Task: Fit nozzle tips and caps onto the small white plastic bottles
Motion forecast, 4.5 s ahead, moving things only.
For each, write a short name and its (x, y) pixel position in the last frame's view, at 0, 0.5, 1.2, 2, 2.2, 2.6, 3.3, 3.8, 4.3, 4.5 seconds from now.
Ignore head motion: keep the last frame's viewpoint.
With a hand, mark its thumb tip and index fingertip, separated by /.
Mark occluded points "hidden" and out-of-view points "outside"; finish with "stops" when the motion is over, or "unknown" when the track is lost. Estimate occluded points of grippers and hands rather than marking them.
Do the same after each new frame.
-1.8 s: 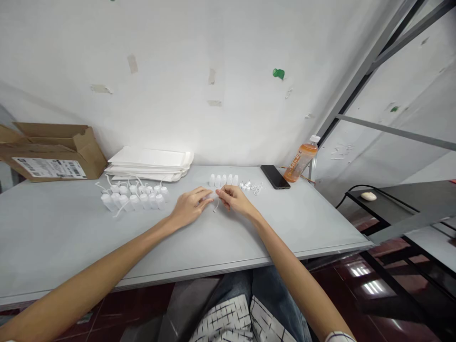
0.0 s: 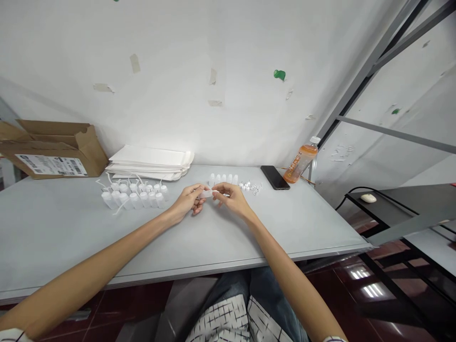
white cap with strap: (214, 193) (216, 192) (238, 184) (248, 190) (248, 190) (246, 188) hidden hidden hidden hidden
left hand: (208, 186)/(208, 191) (207, 187)/(209, 192) (209, 184)/(205, 196) (211, 186)/(204, 200) (211, 186)/(205, 199) (211, 188)/(205, 200) (209, 191)/(210, 188) (211, 192)/(210, 190) (212, 192)/(212, 193) (212, 192)/(212, 195)
right hand: (211, 192)/(212, 192) (214, 192)/(215, 190) (237, 177)/(236, 179) (248, 193)/(248, 190) (249, 192)/(247, 195) (246, 187)/(245, 191) (217, 190)/(217, 194) stops

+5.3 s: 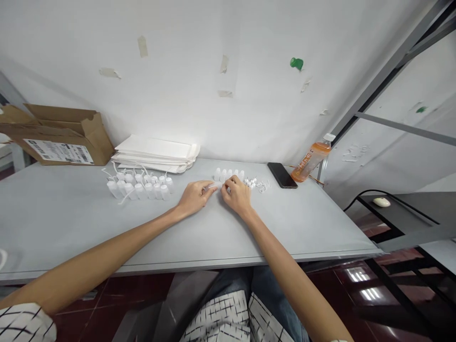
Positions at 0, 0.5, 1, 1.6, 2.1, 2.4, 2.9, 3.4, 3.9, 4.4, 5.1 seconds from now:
small white plastic bottle: (213, 185) (211, 182) (212, 184) (212, 185) (211, 185) (213, 187) (205, 180) (209, 173) (210, 173) stops
small clear nozzle tip: (222, 185) (234, 177) (272, 175) (269, 178) hidden hidden hidden hidden hidden hidden hidden
left hand: (218, 187)/(217, 187) (212, 183)/(214, 181) (213, 186)/(215, 182) (212, 187)/(215, 183) (214, 190)/(218, 184) (215, 191)/(218, 185) (206, 186)/(205, 185) (209, 178)/(206, 178) (210, 179)/(206, 180) (208, 182)/(208, 177) (203, 185)/(207, 176)
right hand: (224, 186)/(223, 191) (237, 177)/(234, 182) (274, 174)/(272, 177) (271, 176)/(270, 180) (227, 183)/(224, 184) (220, 184)/(218, 183) (226, 187)/(223, 188) (226, 190)/(224, 194) stops

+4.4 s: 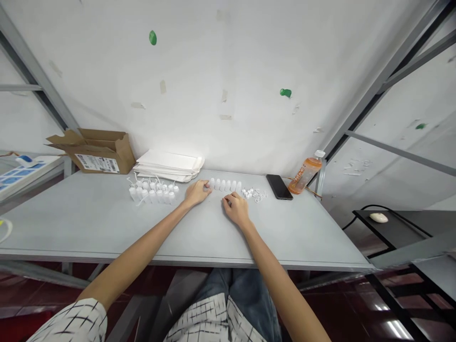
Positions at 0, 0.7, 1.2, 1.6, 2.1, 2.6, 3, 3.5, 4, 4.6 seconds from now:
small white plastic bottle: (176, 190) (176, 190) (176, 190) (176, 190) (173, 190) (218, 188) (219, 195) stops
white cap with strap: hidden hidden hidden hidden (173, 186) (223, 187) (224, 193) stops
left hand: (210, 190)/(210, 186) (205, 193)/(209, 185) (197, 183)/(201, 180) (143, 175)/(149, 172) (155, 179)/(161, 178) (220, 191)/(225, 182) (224, 198)/(224, 196) (220, 194)/(222, 192) (221, 194)/(222, 194) (221, 194)/(221, 197)
right hand: (225, 199)/(223, 202) (227, 198)/(225, 200) (220, 196)/(218, 197) (173, 188)/(175, 183) (174, 189)/(172, 190) (225, 188)/(223, 190) (227, 190)/(224, 193) stops

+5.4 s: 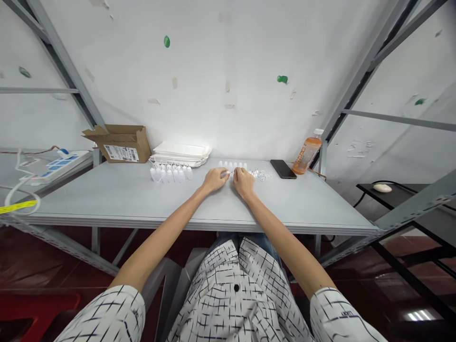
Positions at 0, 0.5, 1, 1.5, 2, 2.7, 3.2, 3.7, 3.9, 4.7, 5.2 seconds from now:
left hand: (228, 174)/(229, 173) (226, 173)/(229, 170) (230, 170)/(226, 169) (226, 169)/(223, 172) (226, 169)/(222, 169) (225, 171)/(220, 172) stops
right hand: (236, 171)/(235, 173) (237, 168)/(238, 168) (229, 169)/(228, 174) (225, 167)/(228, 178) (224, 168)/(230, 178) (221, 174)/(228, 177) (223, 178)/(227, 175) stops

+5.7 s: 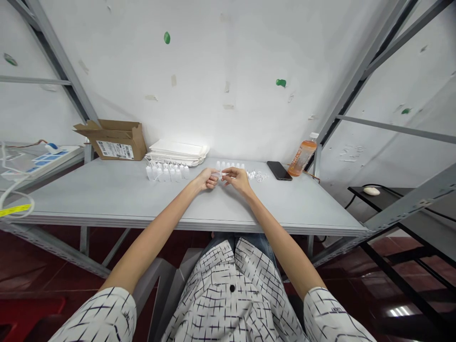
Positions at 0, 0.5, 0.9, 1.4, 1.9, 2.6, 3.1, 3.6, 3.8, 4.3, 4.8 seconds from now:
small white plastic bottle: (217, 176) (217, 176) (216, 175) (218, 175) (218, 175) (219, 175) (219, 174) (224, 176) (225, 177) (227, 179) (229, 179)
white cap with strap: (223, 175) (226, 174) (247, 174) (251, 178) (252, 177) (250, 177) (251, 176) hidden hidden hidden hidden
small clear nozzle tip: hidden hidden (222, 172) (223, 173) (224, 173) (224, 173) (225, 173) (230, 176) (232, 178) (233, 179) (237, 178)
left hand: (220, 172)/(214, 173) (220, 172)/(213, 172) (220, 170)/(215, 172) (224, 170)/(219, 173) (226, 169)/(220, 173) (226, 168)/(221, 173) (227, 169)/(221, 173) (231, 178)/(229, 175) (234, 179)/(228, 175) (235, 181)/(230, 179) (238, 177)/(231, 178)
right hand: (221, 175)/(222, 173) (224, 174)/(225, 172) (247, 175)/(245, 174) (251, 181)/(253, 180) (255, 180)/(253, 181) (252, 180)/(250, 181) (251, 180)/(250, 179) (240, 178)/(237, 181) (236, 178)/(233, 182) (236, 178)/(233, 181) (241, 177)/(237, 179)

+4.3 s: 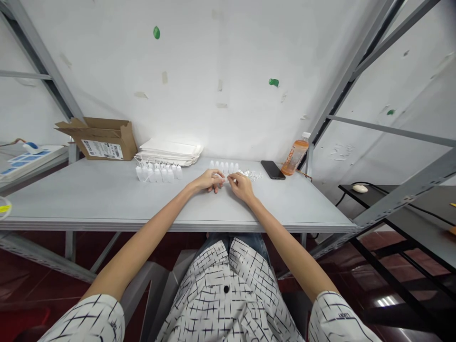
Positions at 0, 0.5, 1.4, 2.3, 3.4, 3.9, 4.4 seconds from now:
small white plastic bottle: (221, 179) (223, 179) (218, 177) (221, 178) (219, 176) (215, 171) (207, 162)
small clear nozzle tip: (227, 179) (231, 178) (225, 177) (229, 177) (257, 174) (258, 175) hidden
left hand: (229, 181)/(224, 179) (231, 177)/(225, 178) (222, 169)/(221, 178) (229, 173)/(219, 180) (228, 174)/(219, 180) (222, 167)/(218, 170) (210, 163)/(208, 162)
right hand: (230, 178)/(227, 181) (234, 176)/(231, 179) (227, 177)/(223, 174) (232, 178)/(227, 176) (260, 175)/(256, 174) (260, 174)/(258, 175) (264, 172)/(261, 174)

